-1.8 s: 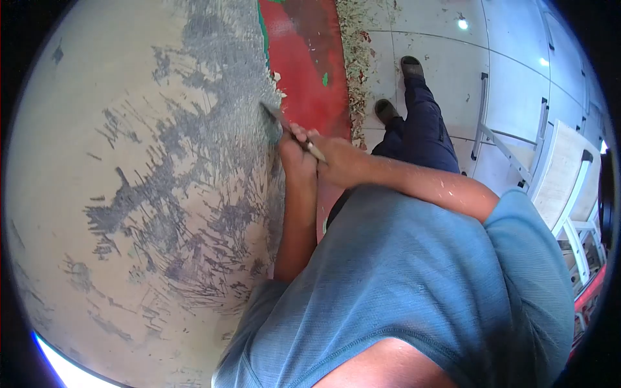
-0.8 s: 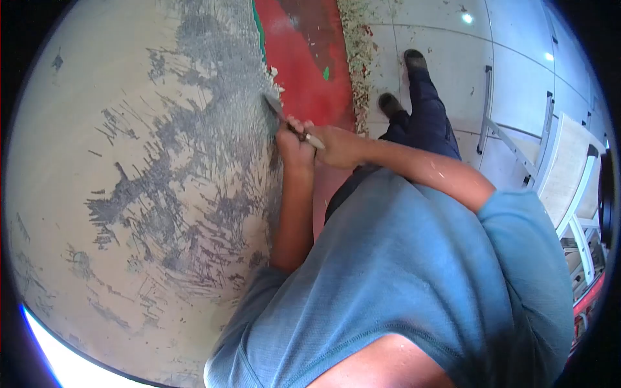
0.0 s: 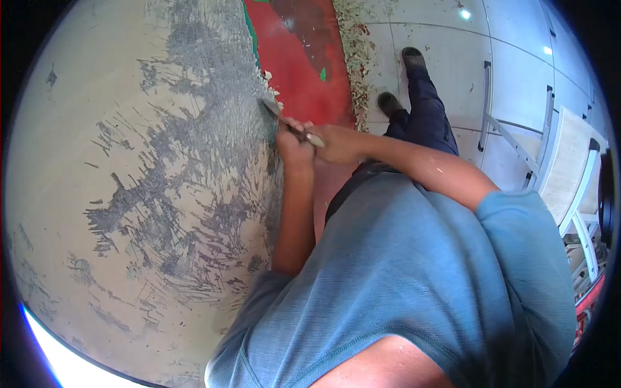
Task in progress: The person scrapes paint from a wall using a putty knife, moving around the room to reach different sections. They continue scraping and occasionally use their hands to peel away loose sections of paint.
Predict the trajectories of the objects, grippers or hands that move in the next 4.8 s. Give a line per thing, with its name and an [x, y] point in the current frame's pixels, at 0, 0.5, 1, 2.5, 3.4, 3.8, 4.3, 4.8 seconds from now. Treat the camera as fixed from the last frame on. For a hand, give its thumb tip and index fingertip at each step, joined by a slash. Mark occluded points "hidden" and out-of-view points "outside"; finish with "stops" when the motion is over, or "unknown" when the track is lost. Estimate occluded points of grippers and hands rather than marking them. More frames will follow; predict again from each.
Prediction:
putty knife with pale handle: [292, 127] [297, 144] [296, 145] [297, 131] [382, 90] [505, 184] [494, 200] [355, 210]
left hand: [283, 113]/[290, 119] [286, 134]/[295, 138] [287, 132]/[291, 137] [279, 118]/[291, 125] [352, 123]/[360, 125] [373, 218]/[366, 210] [417, 216]/[410, 211] [347, 241]/[349, 238]
right hand: [324, 151]/[312, 140] [332, 170]/[320, 148] [323, 168]/[314, 156] [326, 154]/[315, 143] [400, 113]/[405, 113] [504, 195]/[503, 197] [491, 208]/[490, 207] [364, 224]/[365, 214]

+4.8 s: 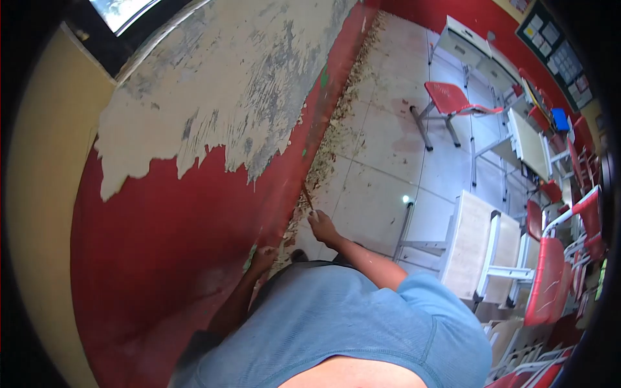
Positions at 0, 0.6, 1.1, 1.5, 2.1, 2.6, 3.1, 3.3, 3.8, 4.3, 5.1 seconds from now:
putty knife with pale handle: [310, 202] [316, 101] [336, 144] [352, 184] [373, 243] [418, 233] [416, 186] [394, 132] [373, 78] [360, 25] [351, 26]
left hand: [278, 250]/[278, 254] [267, 241]/[269, 247] [280, 208]/[278, 211] [281, 219]/[280, 220] [309, 229]/[309, 232] [345, 225]/[340, 226] [371, 170]/[367, 173] [370, 113]/[369, 121] [352, 70]/[358, 78] [350, 23]/[357, 25] [348, 25]/[350, 25]
right hand: [312, 217]/[313, 213] [314, 119]/[314, 117] [331, 110]/[332, 106] [347, 210]/[347, 202] [381, 258]/[382, 254] [421, 243]/[419, 241] [421, 190]/[416, 189] [403, 141]/[399, 141] [379, 87]/[377, 85] [368, 29]/[367, 23] [360, 32]/[357, 30]

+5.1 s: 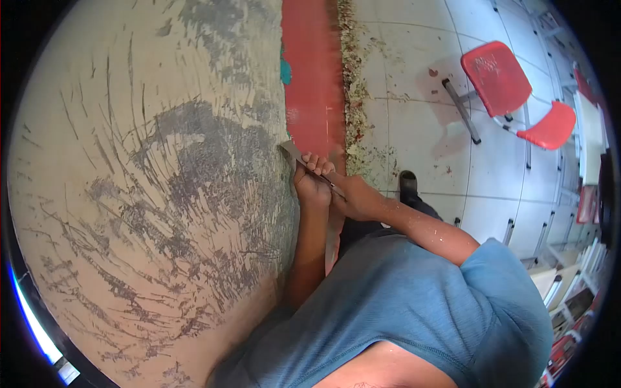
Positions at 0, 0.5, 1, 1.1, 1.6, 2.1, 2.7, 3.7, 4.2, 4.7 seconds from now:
putty knife with pale handle: [309, 168] [312, 167] [312, 159] [308, 162] [312, 158] [315, 161] [306, 150] [310, 138] [313, 130] [308, 119]
left hand: [301, 155]/[304, 159] [303, 152]/[305, 158] [299, 147]/[302, 151] [298, 148]/[300, 153] [298, 135]/[301, 144] [300, 142]/[307, 147] [296, 129]/[300, 134] [287, 120]/[299, 127] [293, 115]/[299, 122] [286, 102]/[298, 111]
right hand: [337, 191]/[328, 174] [339, 190]/[329, 172] [336, 183]/[325, 166] [335, 181]/[324, 164] [333, 175]/[322, 157] [340, 181]/[330, 162] [332, 166]/[324, 152] [336, 161]/[323, 145] [333, 151]/[320, 135] [331, 144]/[320, 130]

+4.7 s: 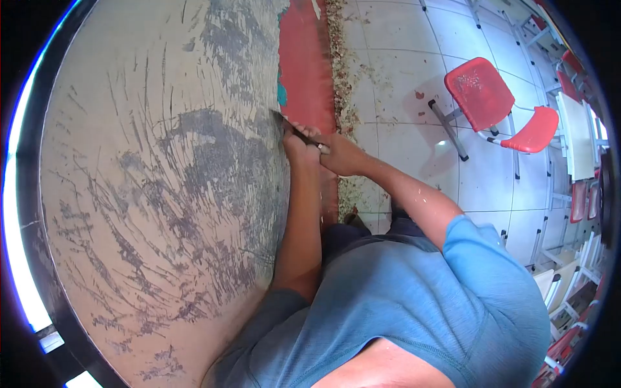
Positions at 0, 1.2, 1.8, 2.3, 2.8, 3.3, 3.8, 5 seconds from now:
putty knife with pale handle: [302, 136] [408, 186] [310, 195] [309, 187] [303, 176] [306, 166] [314, 147] hidden
left hand: [283, 121]/[293, 129] [381, 166]/[396, 163] [295, 178]/[304, 181] [299, 176]/[304, 181] [297, 165]/[305, 171] [297, 150]/[302, 156] [298, 136]/[303, 142] [326, 275]/[325, 277]
right hand: [322, 157]/[312, 145] [417, 217]/[411, 194] [327, 216]/[316, 194] [328, 201]/[313, 184] [331, 191]/[317, 175] [330, 174]/[316, 157] [334, 160]/[320, 145] [479, 285]/[482, 283]

